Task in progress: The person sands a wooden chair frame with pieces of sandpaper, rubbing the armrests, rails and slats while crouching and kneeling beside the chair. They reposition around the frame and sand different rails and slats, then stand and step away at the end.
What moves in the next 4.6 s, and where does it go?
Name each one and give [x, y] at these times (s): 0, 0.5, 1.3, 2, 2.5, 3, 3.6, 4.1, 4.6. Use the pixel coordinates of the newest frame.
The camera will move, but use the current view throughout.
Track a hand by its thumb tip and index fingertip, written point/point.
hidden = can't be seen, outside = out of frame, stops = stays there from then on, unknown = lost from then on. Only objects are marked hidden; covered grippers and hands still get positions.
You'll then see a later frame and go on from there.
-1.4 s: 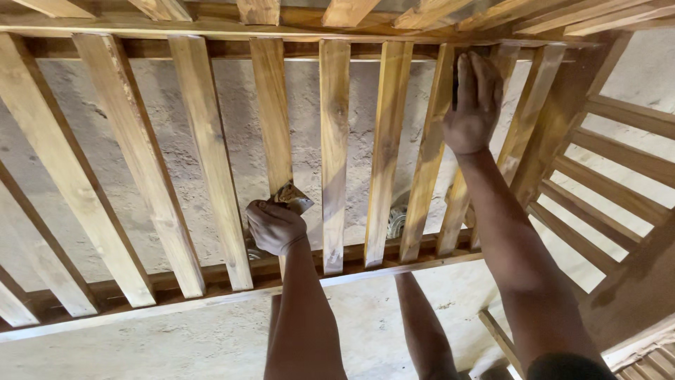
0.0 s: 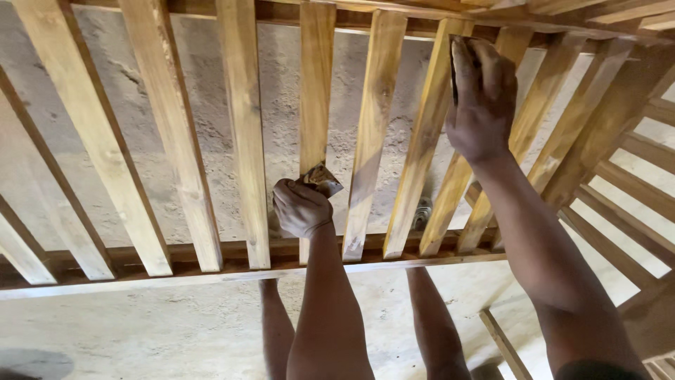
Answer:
worn brown patterned sandpaper piece: [322, 180] [322, 179] [322, 180] [323, 181] [323, 180] [323, 181] [324, 179] [322, 178] [315, 272]
dark folded sandpaper piece: [455, 69] [470, 62] [461, 41] [431, 133] [455, 113] [458, 84] [385, 99] [377, 133] outside
left hand: [294, 182]/[290, 182] [293, 179]/[291, 181] [293, 180]/[291, 182] [296, 182]/[290, 183] [295, 183]/[290, 184] [296, 181]/[292, 183] [294, 179]/[293, 181] [296, 176]/[292, 181] [309, 274]/[280, 267]
right hand: [465, 81]/[461, 48] [488, 74]/[470, 47] [478, 50]/[460, 32] [435, 148]/[424, 135] [459, 119]/[441, 110] [461, 98]/[444, 82] [383, 107]/[376, 97] [388, 151]/[372, 143] outside/[475, 370]

